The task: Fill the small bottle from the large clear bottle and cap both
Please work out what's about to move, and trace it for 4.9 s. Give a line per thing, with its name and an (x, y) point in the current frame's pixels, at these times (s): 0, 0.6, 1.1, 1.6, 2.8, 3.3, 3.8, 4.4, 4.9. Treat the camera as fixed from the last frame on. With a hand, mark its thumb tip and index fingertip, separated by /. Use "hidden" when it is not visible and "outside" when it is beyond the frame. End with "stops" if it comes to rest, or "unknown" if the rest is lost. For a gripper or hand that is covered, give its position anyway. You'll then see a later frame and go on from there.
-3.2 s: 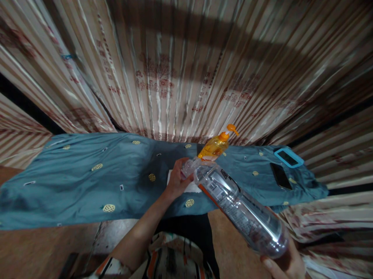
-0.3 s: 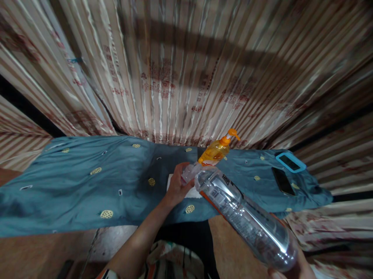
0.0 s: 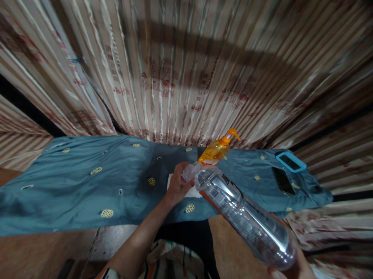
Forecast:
right hand: (265, 258)/(269, 220) (267, 252)/(272, 220) (266, 251)/(269, 220) (266, 252)/(271, 220) (268, 252)/(271, 224) stops

